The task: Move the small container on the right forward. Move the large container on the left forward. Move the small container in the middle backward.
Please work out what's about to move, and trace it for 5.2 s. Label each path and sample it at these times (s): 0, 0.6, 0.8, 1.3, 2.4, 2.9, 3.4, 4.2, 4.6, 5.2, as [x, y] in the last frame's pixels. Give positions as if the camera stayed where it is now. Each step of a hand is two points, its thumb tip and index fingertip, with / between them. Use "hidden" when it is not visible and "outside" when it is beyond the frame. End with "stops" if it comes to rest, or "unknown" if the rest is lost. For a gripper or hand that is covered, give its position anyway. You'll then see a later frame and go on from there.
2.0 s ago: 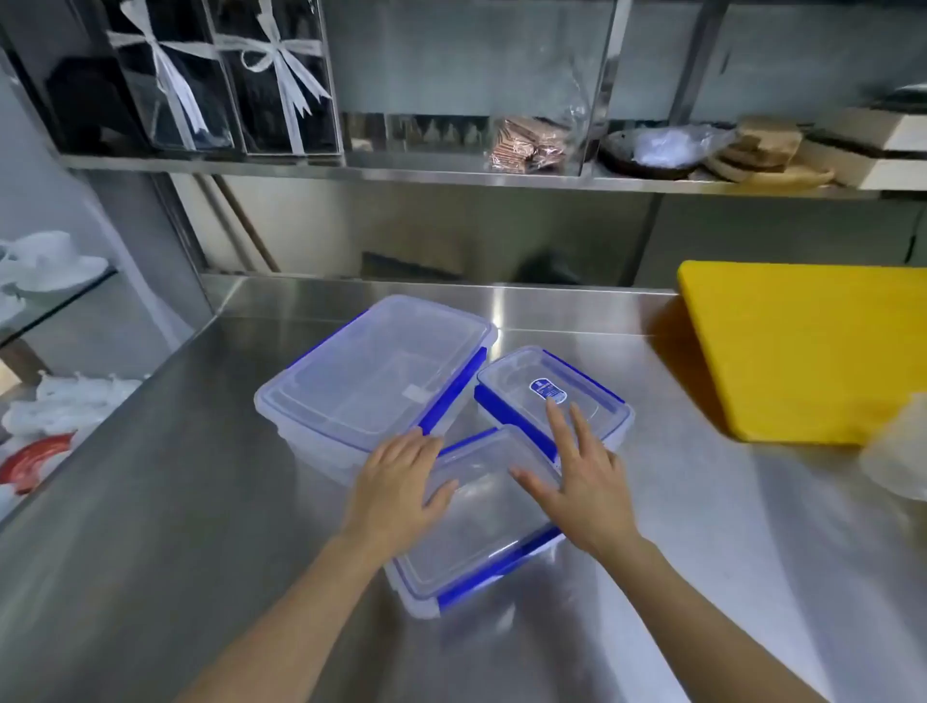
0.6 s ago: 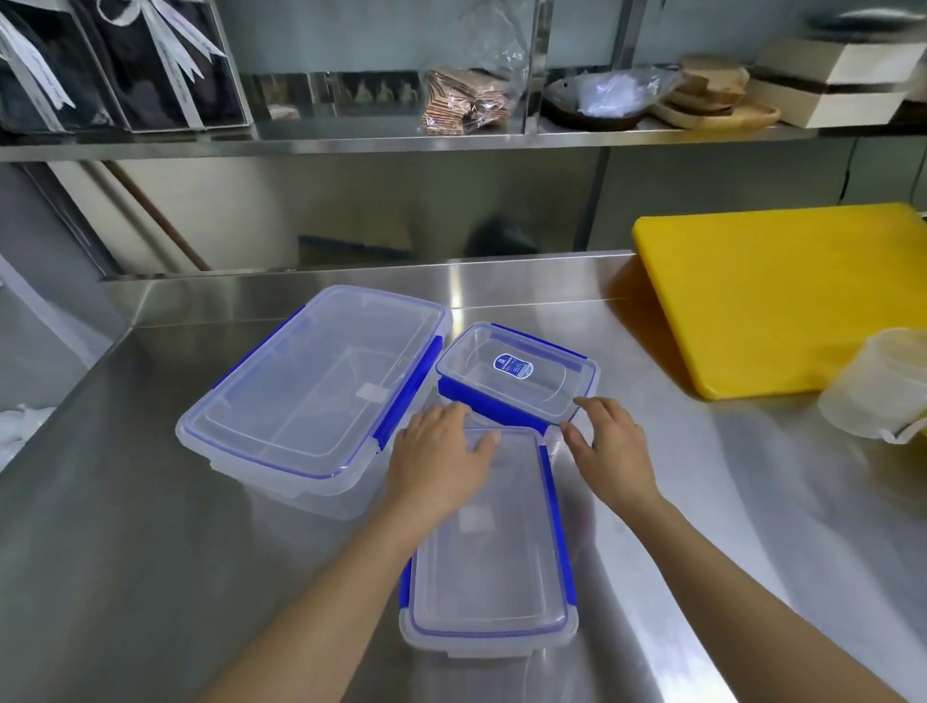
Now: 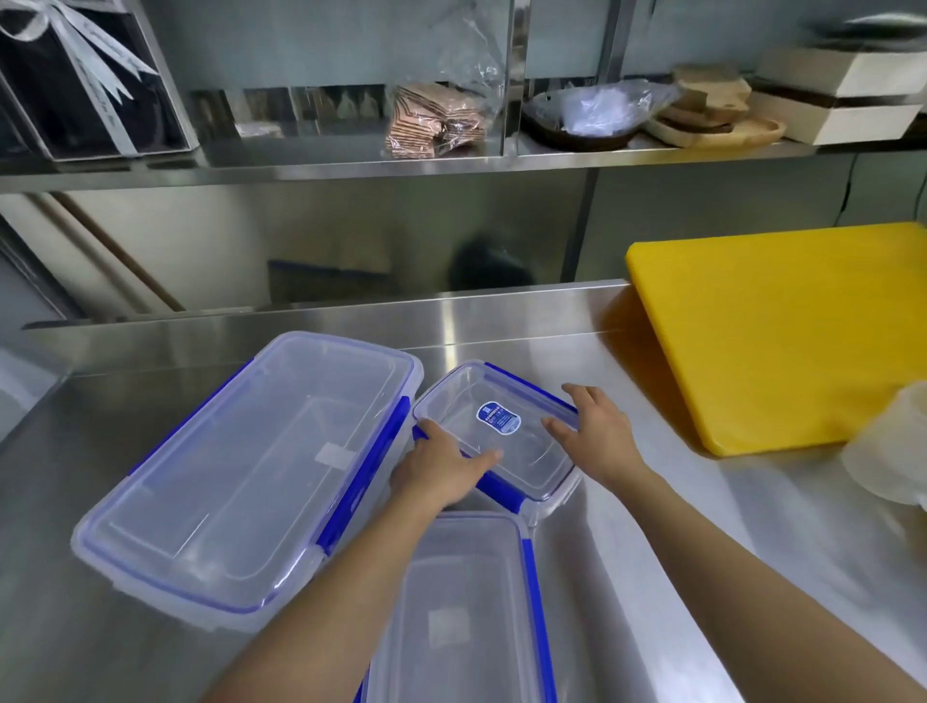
small clear container with blue clips: [456, 626] [456, 626] [456, 626] [456, 626] [456, 626] [456, 626] [456, 626] [450, 605] [437, 546] [405, 405]
small clear container with blue label: [500, 432] [560, 444] stops
large clear container with blue clips: [258, 471] [258, 471] [258, 471] [284, 467] [207, 441] [208, 417] [198, 416] stops
left hand: [500, 448]/[429, 415] [522, 439]/[501, 403] [495, 398]/[482, 385] [228, 426]/[188, 390] [212, 562]/[204, 438] [203, 525]/[194, 417] [400, 521]/[360, 472] outside/[372, 525] [410, 642]/[395, 499] [421, 445]/[377, 391]
right hand: [540, 415]/[562, 385] [596, 432]/[618, 408] [580, 393]/[598, 369] [322, 449]/[358, 421] [252, 528]/[256, 407] [243, 488]/[253, 395] [384, 511]/[391, 453] [440, 578]/[494, 534] [428, 513]/[458, 441] [420, 379]/[432, 353]

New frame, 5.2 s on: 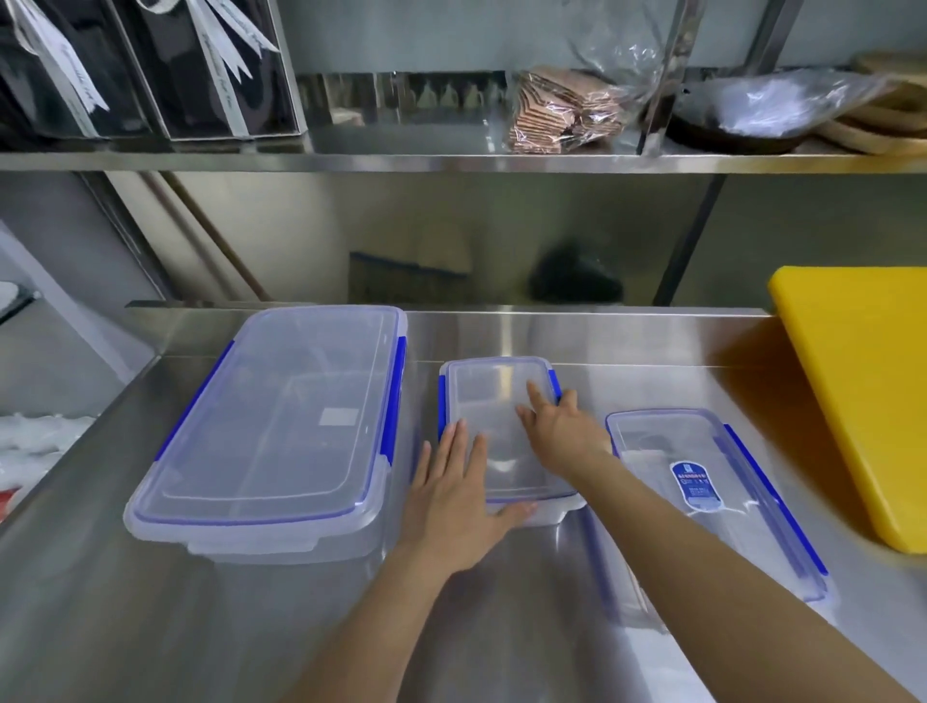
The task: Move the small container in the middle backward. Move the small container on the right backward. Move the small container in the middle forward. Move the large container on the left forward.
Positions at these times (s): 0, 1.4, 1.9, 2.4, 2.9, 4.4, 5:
small clear container with blue clips: [505, 435] [535, 395] stops
small clear container with blue label: [707, 507] [706, 496] [665, 396] [732, 399] [760, 394] [766, 404] [766, 404]
left hand: [537, 496]/[479, 417] [728, 602]/[659, 477] [654, 451]/[634, 411] [716, 456]/[699, 418] [710, 427]/[685, 379] [388, 391]/[345, 352] [367, 424]/[321, 387]
right hand: [523, 406]/[535, 376] [744, 629]/[679, 468] [680, 468]/[663, 396] [744, 476]/[734, 403] [754, 458]/[753, 388] [400, 459]/[423, 404] [319, 528]/[377, 423]

